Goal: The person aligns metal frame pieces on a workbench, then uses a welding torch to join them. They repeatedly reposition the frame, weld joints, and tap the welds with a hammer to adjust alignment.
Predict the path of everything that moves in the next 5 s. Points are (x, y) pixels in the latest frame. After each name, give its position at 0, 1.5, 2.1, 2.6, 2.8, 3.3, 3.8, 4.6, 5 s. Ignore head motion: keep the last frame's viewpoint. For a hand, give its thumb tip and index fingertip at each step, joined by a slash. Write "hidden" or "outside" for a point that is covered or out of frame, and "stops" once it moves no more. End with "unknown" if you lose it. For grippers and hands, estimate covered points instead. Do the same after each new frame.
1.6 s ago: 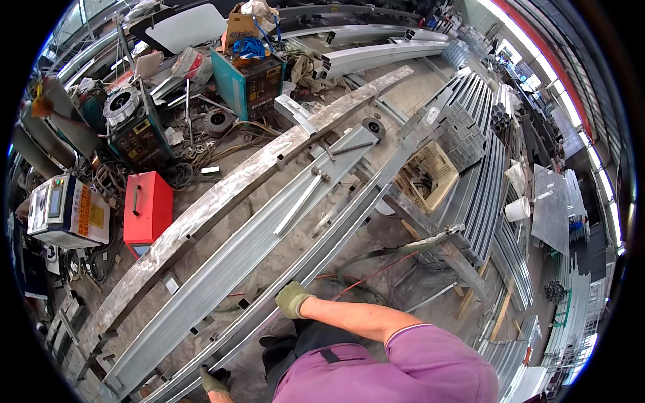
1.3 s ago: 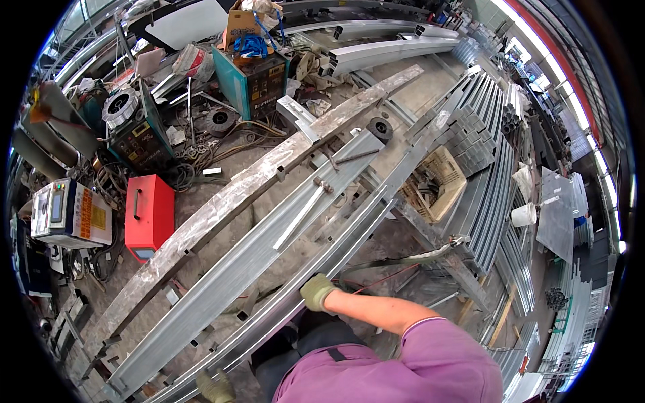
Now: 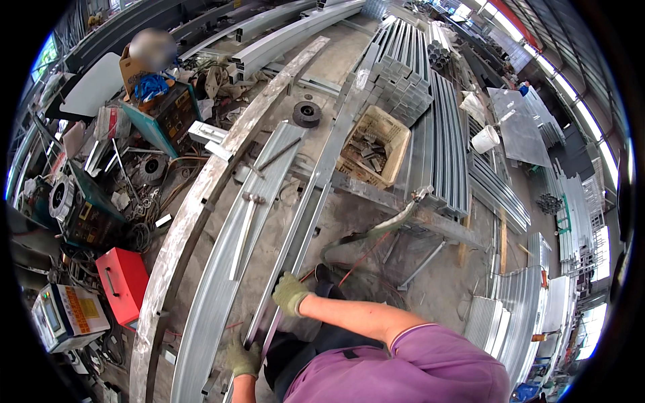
long galvanized steel C-channel: (270, 314) (292, 243) (297, 247) (269, 291) (269, 294) (298, 270) (298, 272) (297, 272) (299, 266)
small metal end plate: hidden hidden hidden (358, 165) (335, 181) (320, 186) (316, 189) stops
left hand: (256, 344)/(238, 334) (289, 247)/(279, 241) (292, 243)/(282, 238) (294, 240)/(282, 241) (297, 234)/(284, 235) (298, 236)/(290, 228) stops
right hand: (284, 301)/(285, 298) (346, 181)/(352, 167) (361, 162)/(358, 167) (369, 154)/(360, 168) (342, 169)/(342, 186) (322, 190)/(325, 189) (315, 195)/(318, 189) (317, 196)/(321, 194) (315, 196)/(317, 191)

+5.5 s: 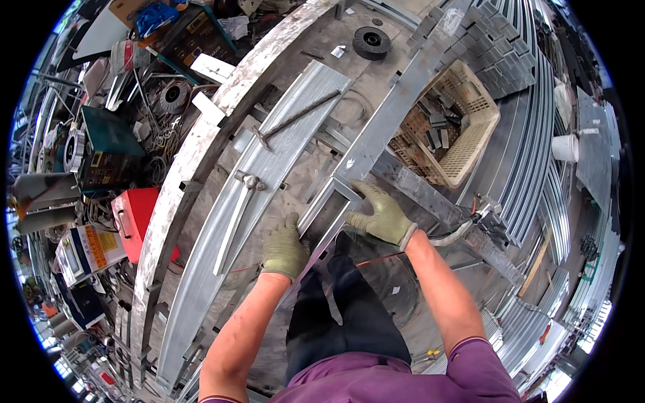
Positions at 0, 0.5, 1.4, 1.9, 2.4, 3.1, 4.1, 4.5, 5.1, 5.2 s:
long galvanized steel C-channel: (292, 286) (269, 279) (275, 286) (251, 301) (256, 296) (258, 295) (261, 293) (260, 285) (299, 276) (299, 276)
left hand: (305, 237)/(295, 215) (330, 239)/(320, 227) (336, 236)/(328, 227) (310, 241)/(295, 219) (305, 243)/(301, 227) (306, 245)/(300, 227) (309, 242)/(302, 226) (317, 230)/(306, 214) (330, 206)/(323, 190) (330, 207)/(322, 191)
right hand: (349, 220)/(356, 184) (359, 223)/(365, 196) (351, 199)/(350, 197) (357, 193)/(344, 176) (359, 193)/(349, 177) (349, 191)/(358, 187) (346, 193)/(353, 184) (344, 195)/(349, 181) (336, 199)/(344, 185) (337, 199)/(344, 186)

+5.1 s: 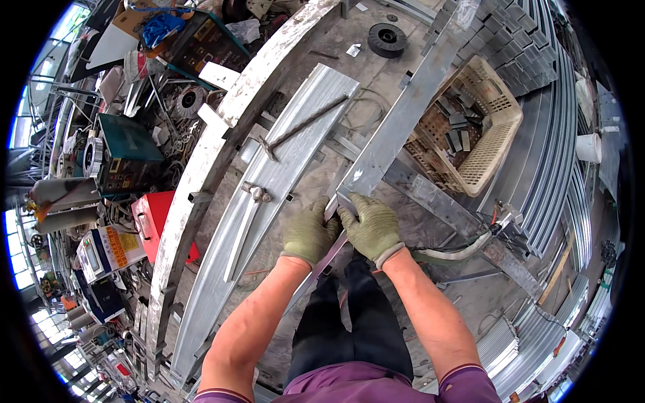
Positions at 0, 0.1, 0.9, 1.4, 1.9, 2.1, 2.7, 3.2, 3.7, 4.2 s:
long galvanized steel C-channel: (302, 288) (303, 288) (311, 282) (282, 290) (287, 288) (290, 287) (277, 289) (306, 286) (292, 286) (300, 283)
left hand: (336, 218)/(330, 201) (336, 219)/(329, 202) (339, 217)/(331, 201) (350, 260)/(334, 240) (349, 250)/(335, 245) (350, 250)/(337, 242) (344, 251)/(330, 227) (324, 234)/(316, 218) (335, 219)/(336, 185) (334, 224)/(339, 192)
right hand: (342, 211)/(351, 196) (343, 211)/(352, 196) (353, 209)/(349, 198) (354, 209)/(350, 196) (353, 211)/(349, 197) (360, 206)/(358, 195) (364, 208)/(364, 201) (360, 209)/(358, 202) (358, 212)/(356, 206) (361, 218)/(357, 207)

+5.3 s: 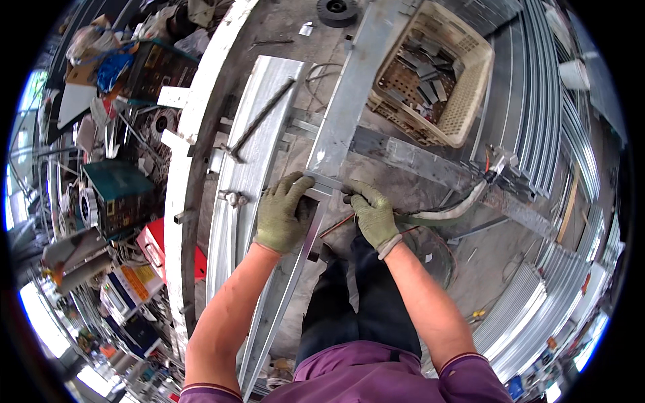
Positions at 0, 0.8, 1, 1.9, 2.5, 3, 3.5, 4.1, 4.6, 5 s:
long galvanized steel C-channel: (282, 282) (278, 287) (277, 290) (278, 289) (284, 288) (291, 281) (298, 279) (301, 277) (293, 285) (291, 290)
left hand: (303, 200)/(311, 180) (298, 199)/(307, 178) (300, 198)/(309, 177) (302, 196)/(313, 176) (311, 198)/(315, 178) (313, 198)/(309, 170) (308, 212)/(297, 193) (309, 211)/(297, 197) (314, 214)/(310, 187) (316, 217)/(317, 189)
right hand: (350, 198)/(343, 184) (292, 246)/(325, 219) (296, 233)/(324, 220) (301, 234)/(327, 219) (309, 234)/(342, 184) (323, 216)/(337, 182) (322, 205)/(327, 174) (322, 197)/(325, 176) (330, 203)/(320, 177) (333, 200)/(319, 179)

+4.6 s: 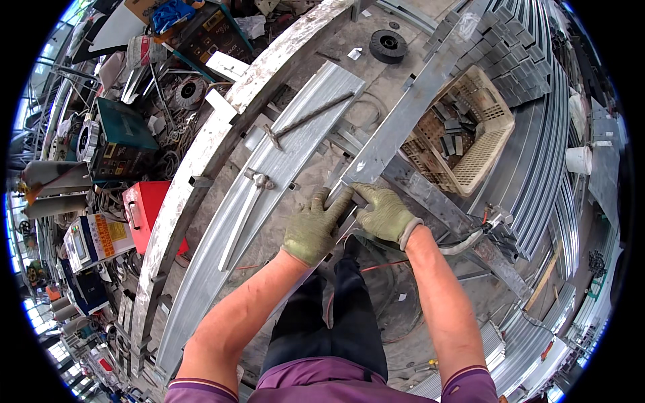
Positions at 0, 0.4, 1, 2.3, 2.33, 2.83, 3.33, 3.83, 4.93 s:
long galvanized steel C-channel: (302, 279) (297, 285) (294, 285) (267, 267) (266, 269) (262, 275) (267, 271) (270, 272) (273, 260)
left hand: (341, 216)/(347, 189) (341, 220)/(351, 194) (334, 223)/(349, 198) (337, 231)/(350, 204) (337, 231)/(350, 204) (333, 226)/(326, 195) (336, 228)/(328, 202) stops

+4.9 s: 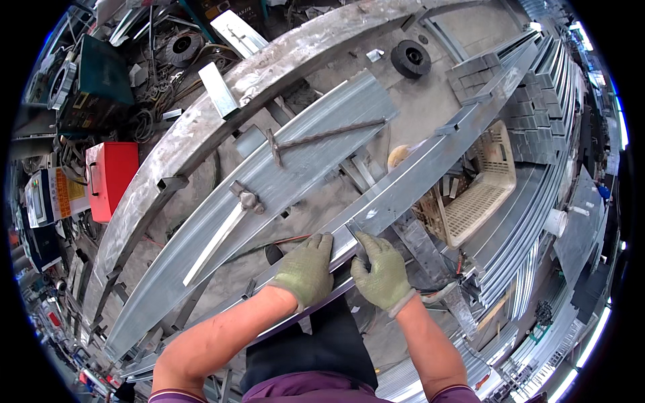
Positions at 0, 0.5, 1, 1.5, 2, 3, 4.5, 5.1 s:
long galvanized steel C-channel: (252, 294) (255, 291) (251, 297) (256, 302) (252, 303) (281, 331) (256, 312) (263, 313)
left hand: (326, 274)/(325, 236) (325, 281)/(327, 239) (324, 278)/(328, 238) (323, 277)/(325, 240) (323, 272)/(324, 240) (338, 257)/(344, 236) (324, 273)/(352, 247) (325, 276)/(354, 247)
right hand: (359, 261)/(361, 234) (360, 264)/(360, 236) (358, 264)/(361, 237) (353, 263)/(364, 239) (350, 260)/(360, 238) (345, 248)/(352, 231) (353, 247)/(348, 229) (355, 250)/(350, 234)

